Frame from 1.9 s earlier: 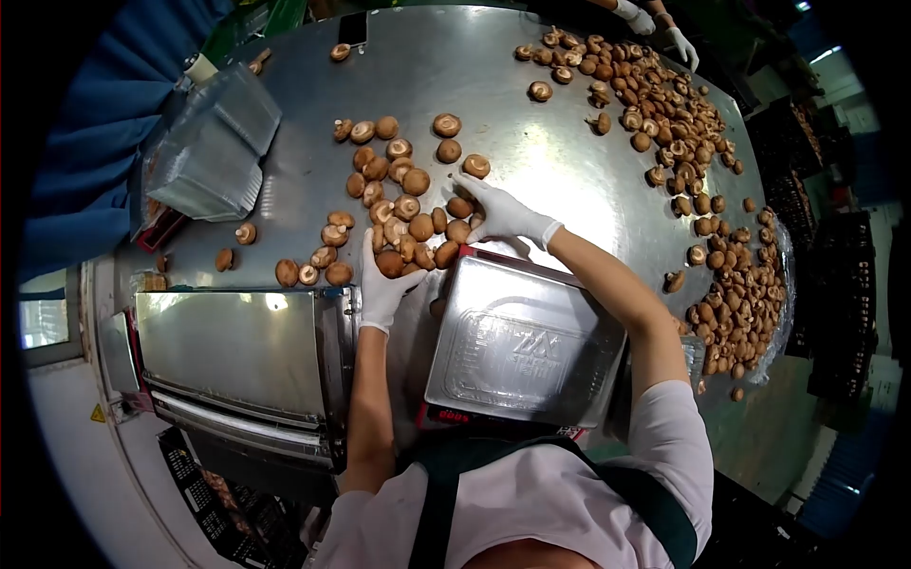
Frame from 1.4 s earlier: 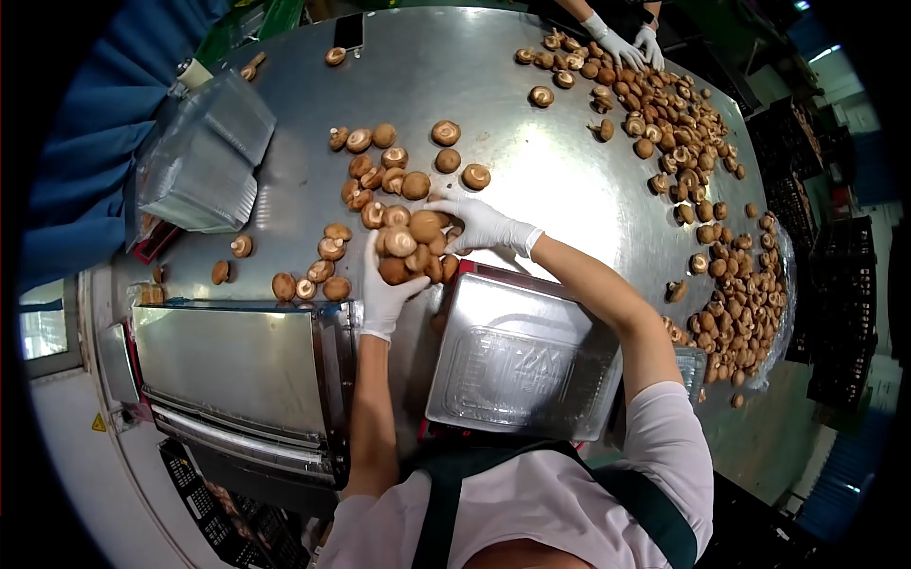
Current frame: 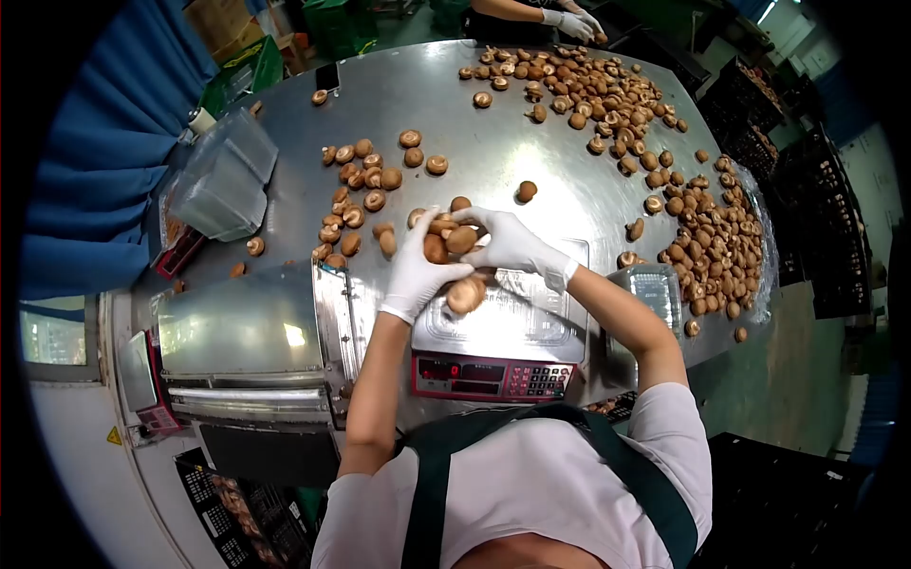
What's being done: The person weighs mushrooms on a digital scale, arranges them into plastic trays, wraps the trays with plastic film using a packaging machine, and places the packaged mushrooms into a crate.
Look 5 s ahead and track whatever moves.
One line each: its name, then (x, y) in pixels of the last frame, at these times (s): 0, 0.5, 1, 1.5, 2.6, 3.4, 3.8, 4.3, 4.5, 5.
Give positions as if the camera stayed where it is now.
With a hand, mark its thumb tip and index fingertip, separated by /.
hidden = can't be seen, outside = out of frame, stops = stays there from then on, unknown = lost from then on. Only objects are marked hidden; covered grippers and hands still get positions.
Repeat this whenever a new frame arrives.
clear plastic tray: (501, 313) (503, 341) (506, 334) (502, 313) (503, 311) (497, 314) (496, 308) (495, 311) (494, 314) (504, 315)
bunch of brown mushrooms: (451, 245) (516, 329) (515, 336) (497, 312) stops
pale brown mushroom: hidden (375, 390) (375, 390) (375, 390) (360, 387) (406, 333) (448, 292) (445, 290) (449, 290) (455, 290)
left hand: (467, 267)/(439, 210) (498, 346)/(516, 301) (496, 352)/(519, 333) (471, 348)/(476, 339) (395, 396)/(393, 376) (423, 331)/(413, 321) (464, 303)/(453, 272) (452, 307)/(430, 268) (486, 336)/(477, 293) (438, 277)/(418, 249)
right hand: (467, 261)/(455, 220) (528, 339)/(528, 306) (532, 349)/(530, 332) (518, 298)/(516, 278) (550, 325)/(559, 294) (517, 344)/(524, 307) (539, 307)/(553, 274) (548, 302)/(560, 271) (521, 311)/(531, 288) (562, 295)/(566, 277)

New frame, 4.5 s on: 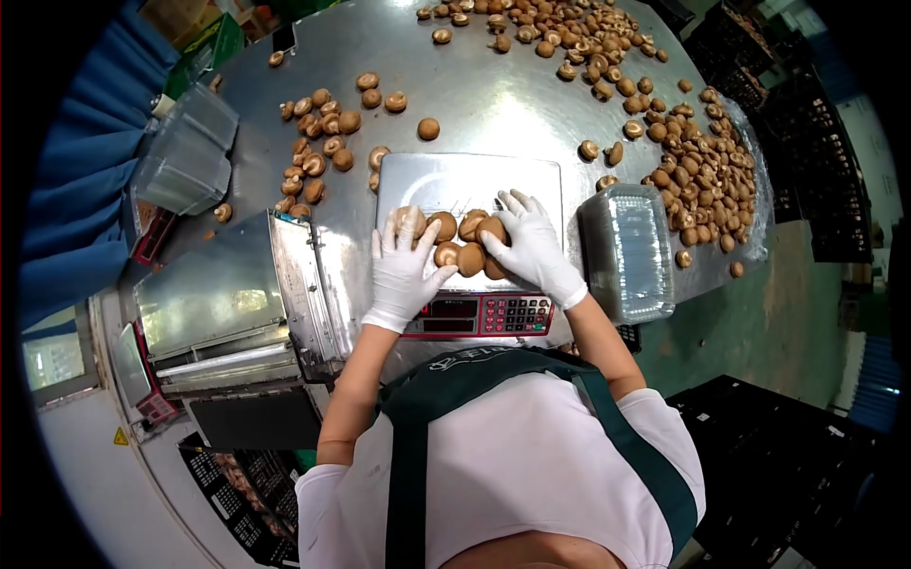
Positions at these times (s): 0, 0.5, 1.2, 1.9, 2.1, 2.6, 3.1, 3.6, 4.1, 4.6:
pair of brown mushrooms: (379, 158) (379, 158) (381, 154) (426, 156) (499, 242) (535, 264) (542, 253) stops
brown mushroom: hidden (472, 258) (472, 258) (472, 258) (472, 258) (472, 258) (472, 260) (474, 266) (617, 340) hidden
left hand: (451, 268)/(437, 222) (392, 208)/(370, 182) (385, 158)/(378, 144) (435, 165)/(426, 143) (498, 254)/(499, 228) (450, 284)/(452, 250) (446, 279)/(448, 249) (453, 283)/(451, 246) (345, 207)/(323, 191) (318, 191)/(317, 184)
right hand: (486, 237)/(497, 213) (529, 216)/(532, 197) (550, 212)/(551, 197) (526, 228)/(524, 197) (502, 260)/(498, 227) (513, 274)/(531, 229) (472, 278)/(475, 235) (473, 282)/(473, 241) (619, 353)/(611, 321) (640, 340)/(649, 325)

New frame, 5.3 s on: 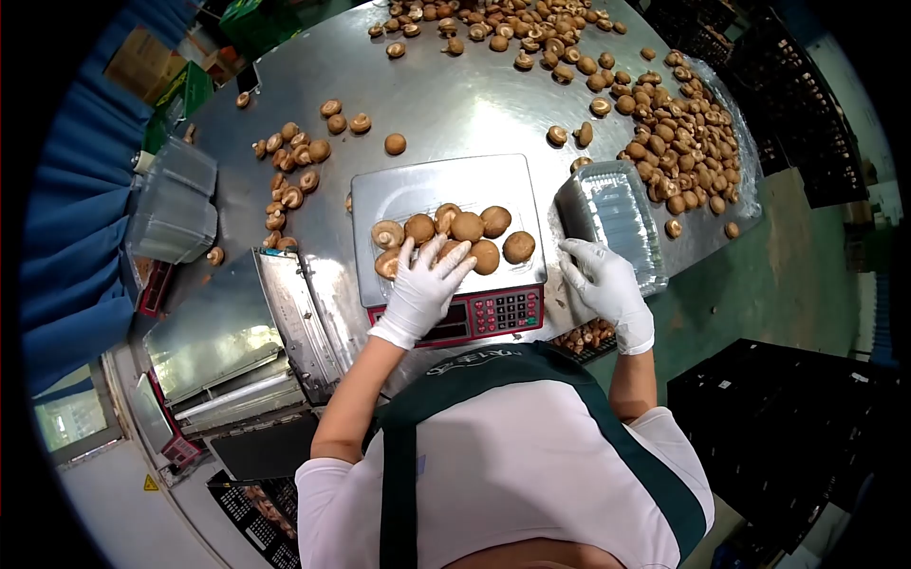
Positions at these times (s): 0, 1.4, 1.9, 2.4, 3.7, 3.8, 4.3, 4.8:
brown mushroom: (584, 135) (553, 119) (481, 205) (476, 206) hidden hidden hidden hidden
left hand: (453, 280)/(472, 257) (354, 250)/(351, 235) (351, 277)/(347, 262) (340, 288)/(335, 273) (452, 280)/(426, 239) stops
right hand: (566, 265)/(564, 246) (549, 133)/(543, 108) (487, 229)/(474, 185) (497, 216)/(488, 183) (464, 245)/(453, 211) stops

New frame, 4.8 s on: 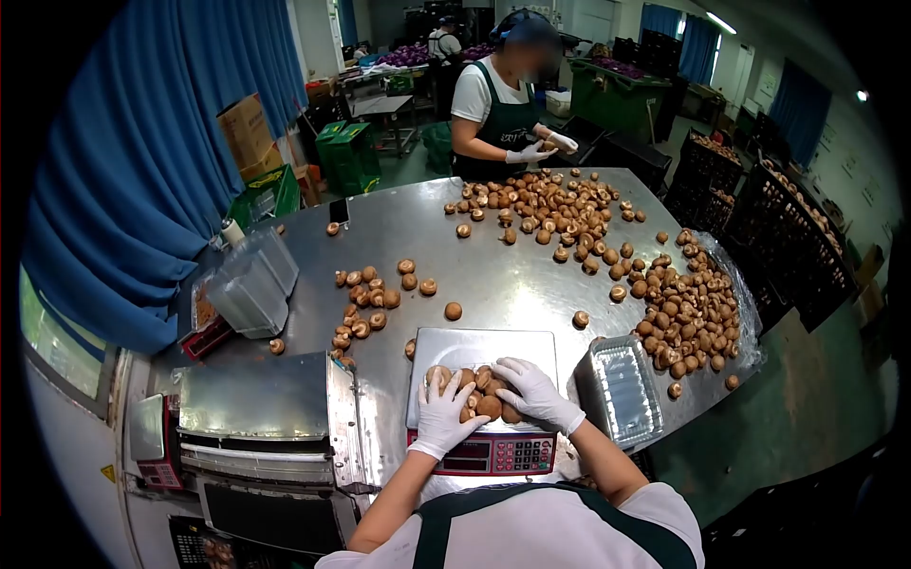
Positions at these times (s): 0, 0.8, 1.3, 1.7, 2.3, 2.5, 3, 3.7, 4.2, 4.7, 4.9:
clear plastic tray: (480, 395) (480, 395) (480, 395) (480, 395) (485, 396) (487, 400) (420, 417) (254, 407) (242, 407) stops
bunch of brown mushrooms: (480, 395) (480, 395) (480, 395) (480, 395) (485, 394) (487, 399) (421, 414) (254, 405) (242, 406) stops
pale brown mushroom: (438, 376) (438, 376) (438, 376) (438, 376) (438, 376) (441, 381) (364, 396) (223, 393) (213, 391) stops
pair of brown mushrooms: hidden hidden hidden hidden (535, 405) (536, 409) (487, 423) (299, 412) (286, 417) (278, 417) (278, 417)
brown mushroom: (488, 407) (488, 407) (488, 407) (488, 407) (489, 409) (490, 413) (428, 433) (259, 416) (246, 420) stops
right hand: (498, 394)/(495, 367) (498, 393)/(497, 367) (498, 393)/(496, 367) (499, 394)/(496, 366) (545, 384)/(553, 380) (545, 391)/(550, 390) (493, 406)/(500, 399) (291, 399)/(303, 397) (284, 408)/(295, 404) (295, 468)/(285, 453) (293, 469)/(288, 454)

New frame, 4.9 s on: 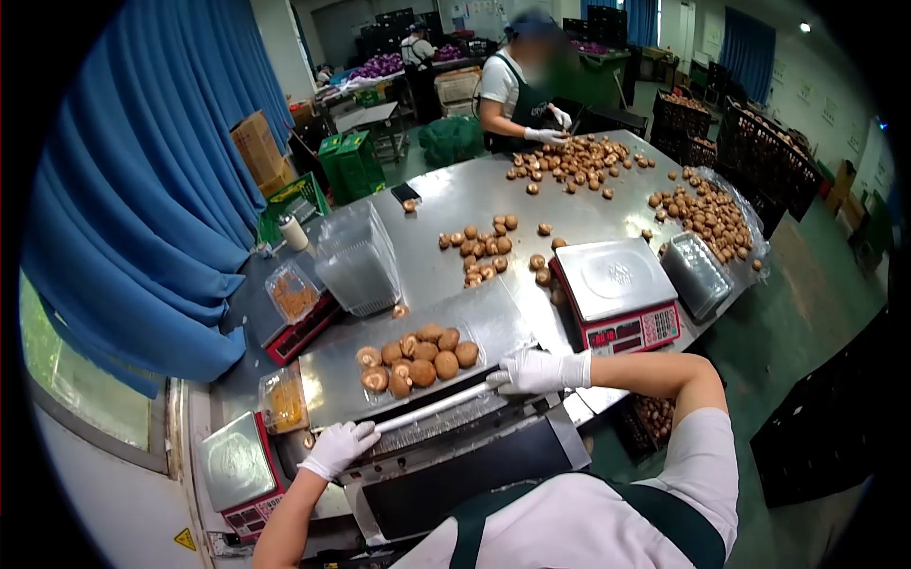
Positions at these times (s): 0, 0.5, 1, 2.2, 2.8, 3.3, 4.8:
clear plastic tray: (417, 361) (417, 361) (417, 361) (417, 360) (417, 361) (447, 432) (504, 500)
bunch of brown mushrooms: (417, 361) (417, 361) (417, 361) (417, 360) (417, 361) (447, 432) (505, 503)
clear plastic wrapping film: (438, 415) (452, 439) (409, 334) (417, 347) (417, 349) (447, 422) (501, 490)
left hand: (364, 445)/(375, 436) (347, 491)/(344, 492) (351, 347)/(345, 326) (354, 380)/(360, 387) (356, 378)/(362, 391) (374, 466)/(376, 466) (499, 530)/(496, 510)
right hand: (507, 394)/(492, 384) (566, 416)/(557, 413) (459, 303)/(446, 284) (474, 334)/(484, 337) (475, 336)/(483, 338) (515, 397)/(520, 400) (503, 443)/(495, 456)

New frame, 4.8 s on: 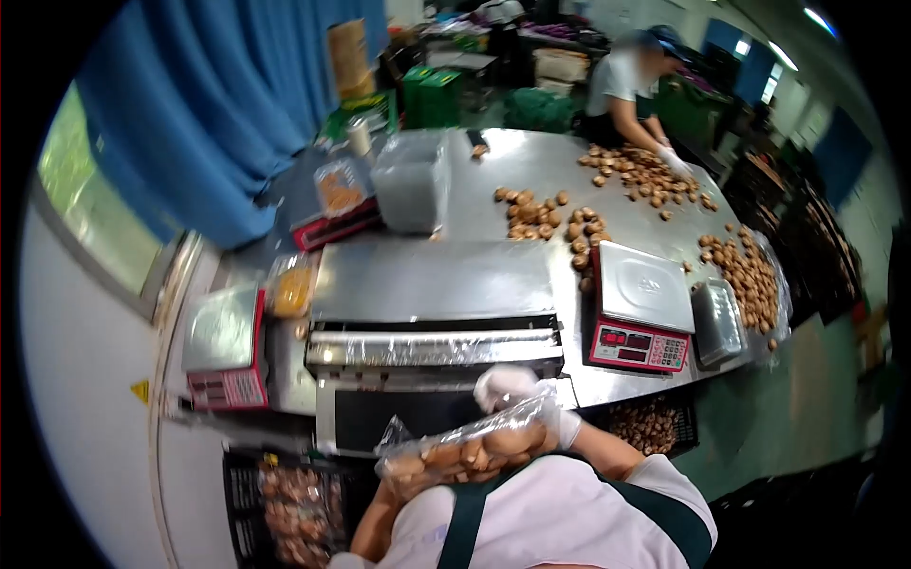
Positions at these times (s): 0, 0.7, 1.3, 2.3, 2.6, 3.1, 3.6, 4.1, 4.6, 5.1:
clear plastic tray: (470, 448) (434, 482) (290, 545) (284, 496) (284, 496) hidden hidden hidden hidden hidden
bunch of brown mushrooms: (470, 452) (434, 486) (290, 545) (284, 496) (284, 496) hidden hidden hidden hidden hidden
clear plastic wrapping film: (470, 438) (433, 471) (289, 545) (284, 496) (284, 496) hidden hidden hidden hidden hidden
clear plastic tray: (719, 320) (719, 320) (719, 320) (719, 320) (719, 320) (726, 315) (718, 318) (721, 316) (636, 299) (638, 302)
left hand: (452, 477)/(457, 456) (374, 487)/(374, 482) (289, 565)/(306, 562) (276, 511)/(275, 511) (282, 438)/(279, 433) (471, 372)/(474, 367) (603, 331)/(603, 327) (613, 317)/(611, 312) (592, 283)/(589, 276) (527, 230)/(501, 206)
right hand: (493, 390)/(480, 401) (416, 477)/(400, 481) (408, 472)/(407, 479) (428, 454)/(427, 459) (513, 397)/(505, 398) (719, 314)/(725, 309) (713, 330)/(715, 331) (723, 320)/(726, 322) (669, 315)/(670, 308) (627, 252)/(622, 216)

